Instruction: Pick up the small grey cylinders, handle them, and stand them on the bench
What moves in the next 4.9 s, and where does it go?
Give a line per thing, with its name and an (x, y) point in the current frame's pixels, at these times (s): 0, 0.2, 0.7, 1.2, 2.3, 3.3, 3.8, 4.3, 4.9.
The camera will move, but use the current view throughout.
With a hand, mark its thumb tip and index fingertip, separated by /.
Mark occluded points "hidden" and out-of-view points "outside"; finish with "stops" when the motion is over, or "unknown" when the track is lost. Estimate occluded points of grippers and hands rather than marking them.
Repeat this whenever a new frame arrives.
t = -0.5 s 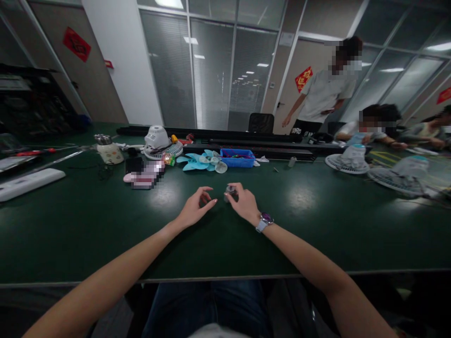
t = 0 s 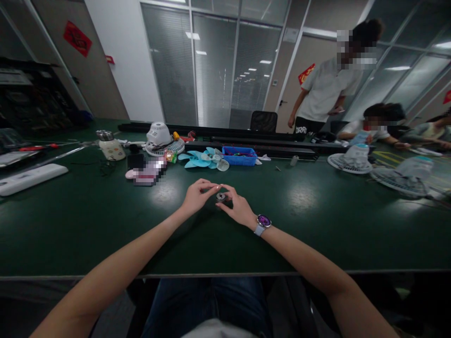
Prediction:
grey metal cylinder: (221, 198) (221, 198) (289, 175) hidden (299, 192) (299, 192) (305, 187) (221, 197) (219, 200)
small dark screw: hidden (213, 196) (212, 200) (212, 200) hidden hidden (307, 182) (221, 193) (216, 195)
left hand: (297, 183)/(299, 181) (291, 190)/(292, 188) (280, 179)/(282, 178) (279, 178)/(279, 179) (279, 180)/(279, 181) (280, 181)/(279, 182) (280, 181)/(280, 182) (297, 192)/(300, 184) (293, 185)/(294, 183)
right hand: (298, 201)/(301, 178) (298, 201)/(301, 178) (368, 169)/(377, 161) (371, 172)/(382, 161) (395, 171)/(392, 167) (391, 172)/(391, 169) (384, 179)/(393, 175) (300, 198)/(302, 186) (299, 202)/(298, 190)

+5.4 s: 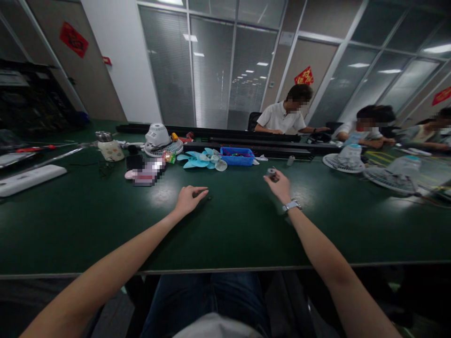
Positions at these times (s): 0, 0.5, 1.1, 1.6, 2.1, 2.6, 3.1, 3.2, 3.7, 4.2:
grey metal cylinder: (271, 174) (303, 182) (303, 190) (303, 190) (303, 190) (307, 186) (226, 192) (225, 193) (222, 195) (251, 180)
small dark screw: (210, 198) (210, 198) hidden hidden hidden (309, 182) (245, 188) (226, 190) hidden hidden
left hand: (287, 186)/(287, 183) (281, 181)/(282, 181) (279, 180)/(279, 180) (279, 180)/(279, 181) (279, 181)/(278, 180) (279, 181)/(277, 179) (297, 186)/(297, 183) (300, 186)/(301, 183) (296, 183)/(298, 182) (290, 188)/(290, 184)
right hand: (347, 173)/(351, 166) (381, 175)/(397, 168) (293, 203)/(284, 199) (390, 165)/(387, 162) (394, 172)/(392, 169) (382, 177)/(390, 174) (301, 193)/(303, 182) (300, 195)/(301, 183) (297, 200)/(297, 185) (327, 180)/(329, 172)

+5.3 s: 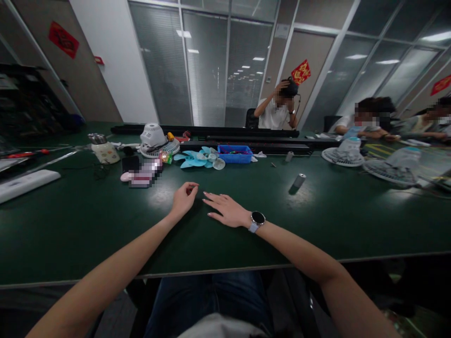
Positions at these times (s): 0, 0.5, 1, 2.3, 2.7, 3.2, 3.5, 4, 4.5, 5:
grey metal cylinder: (297, 184) (297, 184) (297, 184) (276, 178) (216, 196) (215, 197) (236, 184) (302, 183) (298, 192) (298, 192)
small dark screw: hidden hidden hidden (276, 174) hidden hidden hidden (200, 198) hidden hidden
left hand: (276, 181)/(277, 180) (276, 181)/(277, 180) (276, 182)/(277, 180) (283, 184)/(283, 181) (296, 189)/(299, 182) (293, 180)/(295, 178) (283, 188)/(282, 188) (274, 180)/(278, 179) (268, 178)/(274, 181) (270, 178)/(275, 181)
right hand: (289, 211)/(282, 195) (325, 179)/(315, 175) (386, 169)/(380, 163) (353, 170)/(358, 163) (294, 197)/(299, 183) (295, 199)/(300, 189) (319, 181)/(325, 175) (381, 175)/(392, 172) (290, 199)/(282, 190) (322, 180)/(317, 176)

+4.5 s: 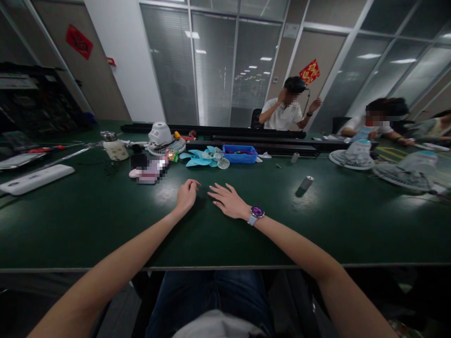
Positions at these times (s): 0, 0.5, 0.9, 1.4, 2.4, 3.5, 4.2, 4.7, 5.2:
grey metal cylinder: (304, 186) (304, 186) (304, 186) (304, 186) (304, 186) (226, 197) (229, 195) (313, 181) (307, 191)
left hand: (273, 176)/(278, 179) (275, 176)/(280, 180) (276, 176)/(279, 180) (277, 176)/(280, 180) (278, 176)/(280, 179) (303, 185)/(305, 179) (294, 192)/(295, 186) (270, 177)/(277, 180) (272, 179)/(277, 184)
right hand: (294, 197)/(287, 188) (326, 179)/(321, 176) (395, 169)/(394, 164) (395, 170)/(393, 165) (393, 171)/(395, 169) (302, 191)/(303, 181) (304, 190)/(305, 180) (393, 175)/(401, 172) (312, 188)/(309, 173)

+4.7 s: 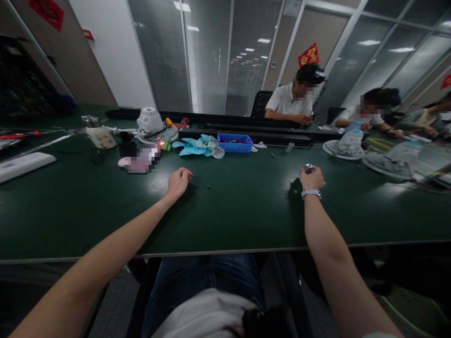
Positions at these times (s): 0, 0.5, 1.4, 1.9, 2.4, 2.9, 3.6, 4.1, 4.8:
grey metal cylinder: (308, 170) (302, 179) (302, 179) (302, 179) (308, 172) (230, 177) (215, 183) (239, 173) (279, 176)
small dark screw: (209, 187) (209, 187) hidden hidden hidden (232, 172) hidden hidden (206, 186)
left hand: (264, 165)/(271, 169) (265, 168)/(271, 173) (267, 168)/(271, 174) (267, 168)/(271, 174) (267, 168)/(272, 174) (287, 173)/(289, 168) (297, 167)/(298, 166) (282, 171)/(283, 168) (267, 168)/(273, 173)
right hand: (386, 163)/(394, 160) (307, 176)/(304, 161) (396, 158)/(396, 154) (394, 159)/(393, 155) (385, 163)/(394, 157) (311, 169)/(322, 146) (296, 182)/(301, 159) (321, 166)/(329, 150) (371, 154)/(390, 143)

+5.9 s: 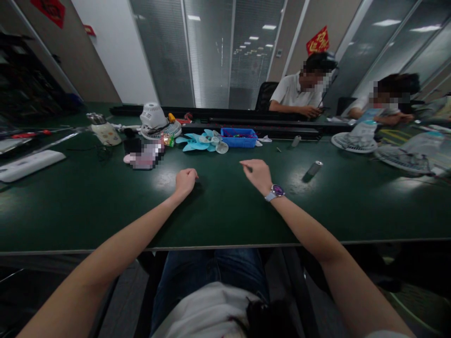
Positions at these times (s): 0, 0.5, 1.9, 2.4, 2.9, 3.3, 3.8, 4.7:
grey metal cylinder: (312, 171) (312, 171) (312, 171) (318, 170) (241, 171) (227, 178) (218, 170) (232, 162)
left hand: (273, 166)/(277, 172) (273, 166)/(277, 172) (275, 167)/(280, 171) (276, 168)/(281, 171) (283, 167)/(287, 168) (303, 167)/(305, 162) (296, 163)/(297, 162) (291, 168)/(289, 167)
right hand: (328, 159)/(321, 155) (408, 155)/(404, 148) (405, 156)/(405, 150) (396, 160)/(405, 153) (315, 167)/(319, 150) (300, 178)/(303, 166) (301, 179)/(303, 168) (313, 169)/(316, 161)

